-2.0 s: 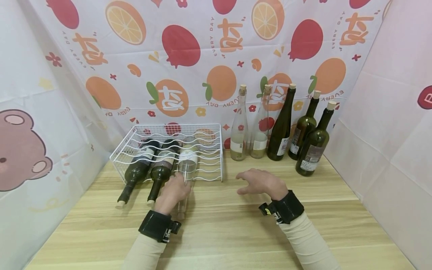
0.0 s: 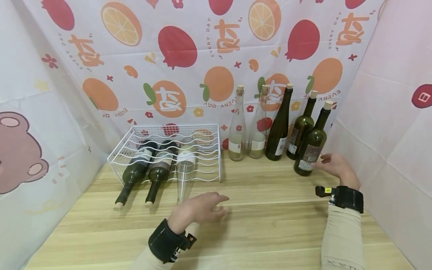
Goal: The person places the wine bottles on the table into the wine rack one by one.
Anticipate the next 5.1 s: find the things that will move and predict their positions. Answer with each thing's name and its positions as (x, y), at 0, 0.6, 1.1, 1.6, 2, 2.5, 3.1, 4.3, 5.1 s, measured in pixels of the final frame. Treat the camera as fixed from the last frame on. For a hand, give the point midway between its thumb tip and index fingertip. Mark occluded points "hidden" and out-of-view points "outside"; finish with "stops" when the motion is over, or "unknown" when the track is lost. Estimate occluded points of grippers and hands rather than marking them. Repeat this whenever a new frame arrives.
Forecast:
dark green wine bottle: (312, 147) (312, 146) (313, 148) (305, 148) (294, 148) (285, 150) (265, 157) (239, 178) (231, 189)
left hand: (216, 208) (215, 209) (215, 210) (214, 209) (213, 207) (212, 206) (209, 198) (200, 185) (204, 188)
right hand: (307, 162) (300, 155) (298, 155) (292, 156) (284, 158) (279, 158) (262, 164) (240, 180) (236, 188)

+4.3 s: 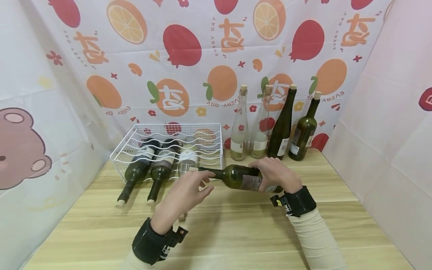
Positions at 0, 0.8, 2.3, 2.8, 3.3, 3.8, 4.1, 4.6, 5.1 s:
dark green wine bottle: (242, 178) (234, 188) (223, 188) (211, 187) (195, 186) (185, 186) (183, 185) (186, 181) (195, 176)
left hand: (202, 184) (207, 187) (212, 188) (195, 186) (179, 186) (167, 186) (163, 188) (166, 186) (174, 182)
right hand: (242, 180) (238, 188) (229, 188) (236, 177) (238, 177) (238, 179) stops

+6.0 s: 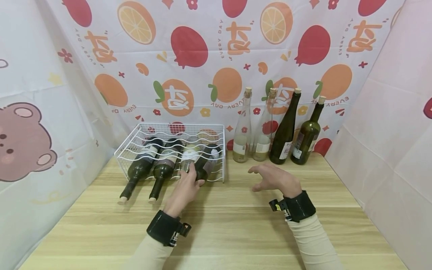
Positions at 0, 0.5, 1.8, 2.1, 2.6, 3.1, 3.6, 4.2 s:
dark green wine bottle: (204, 167) (206, 163) (212, 162) stops
left hand: (185, 171) (190, 169) (197, 170) (197, 169) (196, 179) (198, 188) stops

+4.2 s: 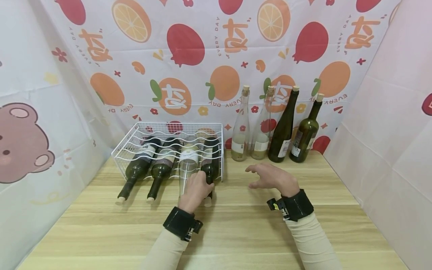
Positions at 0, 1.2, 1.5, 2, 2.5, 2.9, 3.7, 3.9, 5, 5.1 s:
left hand: (197, 186) (198, 186) (198, 186) (199, 186) (199, 186) (197, 178) (201, 200) stops

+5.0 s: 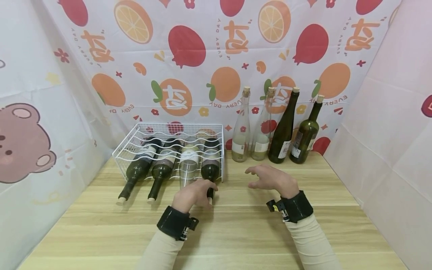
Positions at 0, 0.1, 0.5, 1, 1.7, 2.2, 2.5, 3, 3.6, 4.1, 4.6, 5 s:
clear glass wine bottle: (241, 133) (241, 133) (241, 133) (241, 133) (241, 133) (241, 133) (240, 132) (240, 132) (240, 133) (240, 132) (240, 149) (234, 161)
left hand: (202, 202) (202, 201) (202, 196) (206, 186) (202, 197) (203, 204) (202, 205) (203, 205) (202, 205) (202, 203) (203, 200) (205, 197)
right hand: (236, 181) (236, 181) (236, 180) (239, 176) (238, 145) (233, 134) (231, 136) (228, 144) (227, 150) (234, 149) (243, 164) (248, 170)

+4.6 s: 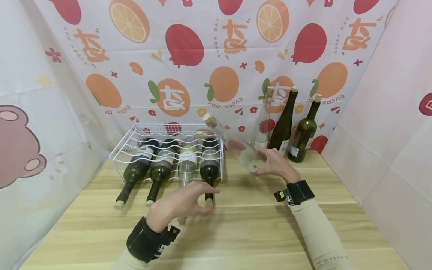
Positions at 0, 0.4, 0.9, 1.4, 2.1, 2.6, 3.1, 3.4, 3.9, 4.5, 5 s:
clear glass wine bottle: (240, 149) (233, 161) (231, 173) (227, 179) (224, 184) (224, 180) (216, 170) (211, 167) (202, 158) (186, 150) (167, 145)
left hand: (204, 202) (206, 199) (205, 185) (201, 184) (198, 187) (196, 183) (184, 178) (179, 171) (171, 164) (153, 159) (136, 156)
right hand: (243, 164) (248, 170) (245, 173) (241, 180) (239, 184) (240, 178) (248, 171) (245, 177) (243, 183) (242, 185) (242, 186)

